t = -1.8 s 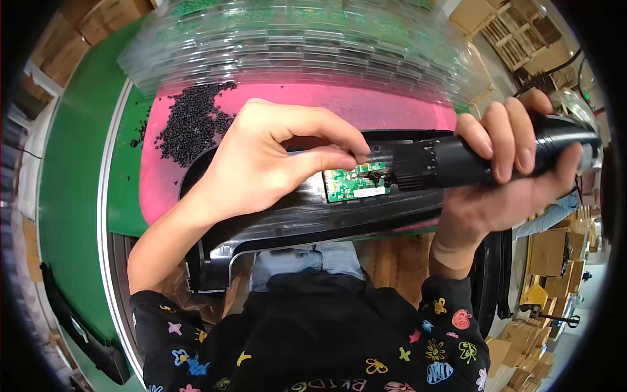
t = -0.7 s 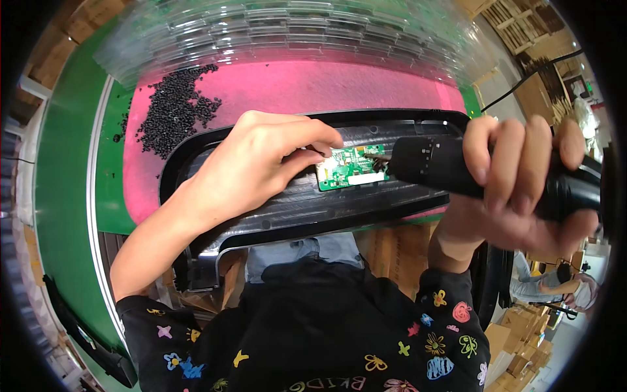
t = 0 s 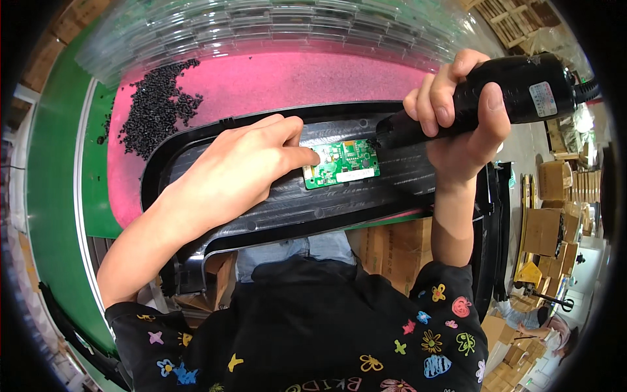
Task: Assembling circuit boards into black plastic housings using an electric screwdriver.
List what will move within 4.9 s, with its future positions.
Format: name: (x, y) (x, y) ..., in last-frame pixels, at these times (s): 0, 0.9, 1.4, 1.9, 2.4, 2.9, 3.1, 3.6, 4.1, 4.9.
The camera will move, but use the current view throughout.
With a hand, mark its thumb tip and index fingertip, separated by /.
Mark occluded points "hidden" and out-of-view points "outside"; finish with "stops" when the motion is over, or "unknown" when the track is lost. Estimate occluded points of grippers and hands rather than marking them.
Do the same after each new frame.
black electric screwdriver: (475, 103) (459, 153) (461, 195) (411, 131) (386, 81) (394, 78) (420, 129) (439, 185) (422, 161) (368, 154)
left hand: (277, 164)/(310, 156) (301, 151)/(323, 134) (318, 173)/(343, 141) (271, 98)/(279, 98) (293, 134)/(287, 126) (294, 148)/(293, 136) (303, 151)/(304, 137) (307, 173)/(310, 163) (291, 137)/(293, 126) (292, 151)/(300, 139)
right hand: (493, 89)/(458, 63) (540, 196)/(500, 115) (563, 288)/(575, 196) (562, 184)/(451, 52) (370, 78)/(329, 53) (405, 62)/(339, 45) (572, 144)/(505, 63) (573, 293)/(580, 177) (503, 168)/(414, 90) (365, 214)/(353, 125)

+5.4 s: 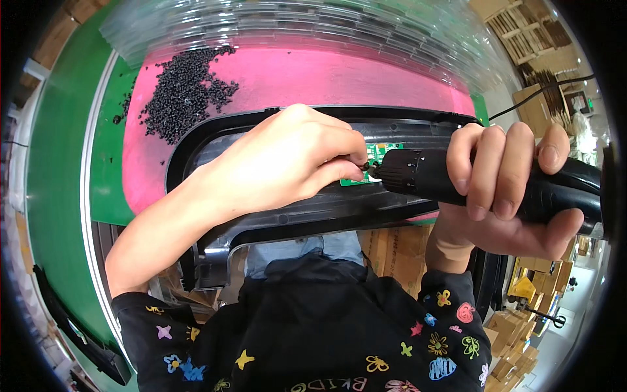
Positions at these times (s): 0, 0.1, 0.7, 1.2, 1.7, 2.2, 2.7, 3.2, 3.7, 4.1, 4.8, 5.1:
black electric screwdriver: (490, 181) (491, 184) (512, 157) (500, 144) (472, 95) (463, 86) stops
black plastic housing: (331, 194) (331, 194) (331, 194) (331, 194) (331, 194) (308, 155) (327, 143) (321, 166) (113, 24) (12, 148) hidden hidden
green circuit board: (372, 163) (372, 163) (372, 163) (372, 163) (372, 163) (340, 154) (360, 138) (352, 168) (78, 76) hidden hidden hidden
black plastic housing: hidden hidden hidden hidden hidden hidden (507, 241) (507, 241) (507, 241) (507, 241) (507, 241) (491, 258)
left hand: (354, 175)/(355, 157) (355, 175)/(357, 156) (335, 176)/(351, 140) (334, 171)/(348, 144) (167, 198)/(162, 166) (173, 236)/(177, 230) (174, 233)/(214, 217) (156, 209)/(182, 167) (103, 280)/(102, 261) (74, 283)/(65, 270) (75, 236)/(84, 161) (182, 212)/(166, 169)
right hand: (579, 240)/(553, 158) (579, 250)/(559, 165) (544, 165)/(508, 124) (517, 150)/(484, 119) (504, 87)/(492, 84) unknown

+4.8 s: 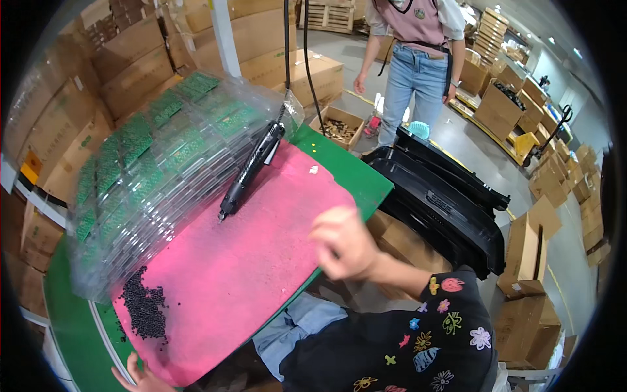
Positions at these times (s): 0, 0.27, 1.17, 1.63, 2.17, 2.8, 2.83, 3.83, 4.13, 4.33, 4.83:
black plastic housing: (436, 206) (434, 205) (315, 251) (251, 274) (251, 274) (251, 274) (251, 274) (250, 288) (262, 279) stops
green circuit board: hidden hidden hidden hidden (148, 161) (139, 158) (141, 158) (129, 267) (180, 249) (216, 237) (264, 268)
left hand: outside/(119, 366) (181, 366)/(162, 350) (186, 355)/(176, 342) (198, 353)/(194, 350) (199, 354)/(196, 354) (193, 354)/(192, 353) (193, 353)/(192, 352) (181, 337)/(157, 319) (190, 304)/(153, 262) (208, 284)/(183, 246) (251, 300)/(237, 272)
right hand: (324, 247)/(312, 238) (418, 206)/(427, 183) (366, 256)/(367, 254) (167, 201)/(162, 190) (139, 153)/(142, 142) (144, 160)/(133, 140) (146, 158)/(134, 138) (167, 287)/(98, 220) (192, 294)/(156, 198) (240, 240)/(221, 187) (295, 265)/(272, 237)

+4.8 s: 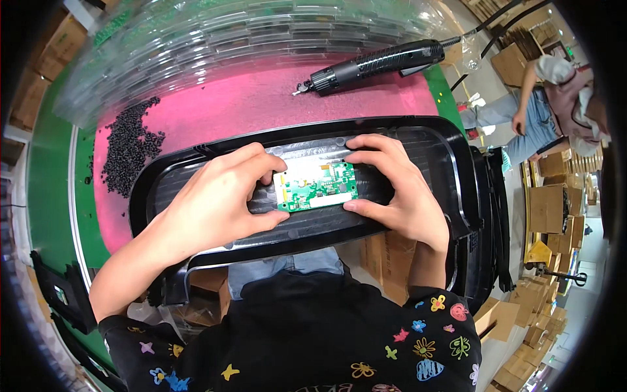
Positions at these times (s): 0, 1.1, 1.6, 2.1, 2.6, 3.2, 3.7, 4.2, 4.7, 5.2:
black electric screwdriver: (374, 67) (374, 67) (361, 37) (373, 52) (405, 138) (352, 266) (315, 284) (443, 161) (442, 114) (436, 113)
black plastic housing: (304, 191) (293, 191) (282, 196) stops
left hand: (276, 214)/(281, 171) (276, 202)/(271, 155) (269, 180)/(267, 142) (267, 169)/(253, 139) (275, 221)/(255, 213) (267, 201)/(271, 191) (260, 203)/(266, 192) (266, 183)/(244, 191) (269, 190)/(264, 179) (275, 205)/(269, 193)
right hand: (353, 206)/(354, 159) (410, 153)/(430, 99) (378, 12)/(418, 8) (451, 15)/outside (498, 82)/(407, 21) (589, 279)/(592, 170) (557, 315)/(563, 198) (511, 164)/(480, 82) (416, 98)/(421, 62) (406, 97)/(415, 63)

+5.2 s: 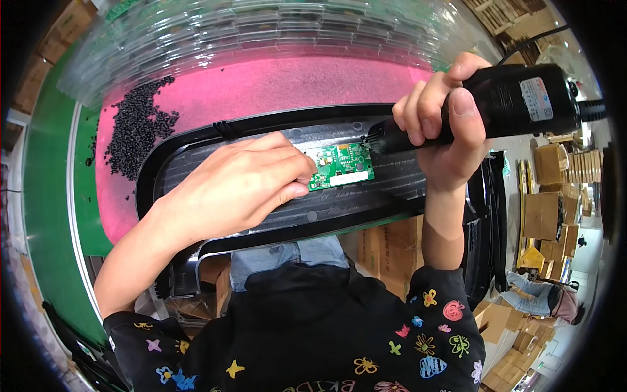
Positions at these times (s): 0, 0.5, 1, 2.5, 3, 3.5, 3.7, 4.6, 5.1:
black electric screwdriver: (470, 110) (463, 93) (458, 209) (399, 77) (370, 45) (446, 41) (454, 199) (500, 196) (458, 164)
left hand: (299, 192)/(294, 179) (298, 184)/(298, 173) (305, 185)/(309, 169) (270, 133)/(256, 134) (275, 154)/(272, 144) (262, 138)/(260, 128) (271, 111)/(274, 107) (311, 68)/(314, 69) (299, 173)/(301, 162)
right hand: (448, 93)/(454, 64) (422, 84)/(416, 44) (581, 256)/(592, 142) (353, 66)/(337, 35) (293, 63)/(300, 45) (382, 65)/(407, 41) (503, 151)/(478, 138) unknown

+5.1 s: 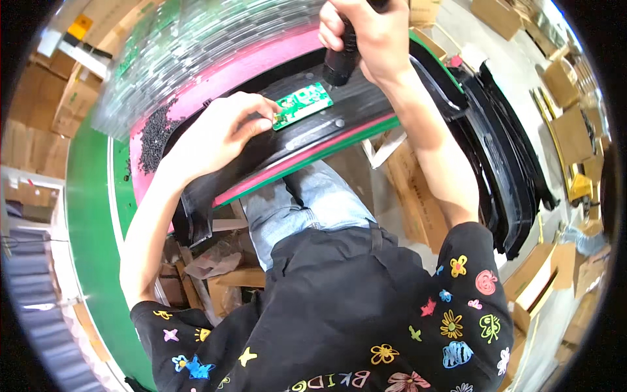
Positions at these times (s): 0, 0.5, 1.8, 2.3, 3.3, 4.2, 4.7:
black electric screwdriver: (353, 34) (373, 34) (363, 23) (353, 22) (339, 9) stops
black plastic housing: (289, 122) (289, 122) (289, 122) (282, 132) (243, 145) hidden hidden
green circuit board: (301, 105) (301, 105) (301, 105) (301, 105) (239, 126) hidden hidden
red plastic stool: hidden hidden hidden hidden hidden (367, 261) (333, 327)
left hand: (269, 122)/(269, 114) (262, 130)/(266, 121) (244, 111)/(243, 90) (214, 115)/(209, 98) (148, 152)/(143, 142) (57, 192)/(61, 186) (264, 87)/(252, 101)
right hand: outside outside (249, 2)/(250, 4) (240, 38)/(220, 30) outside (350, 260)/(352, 258) (339, 353)/(349, 358)

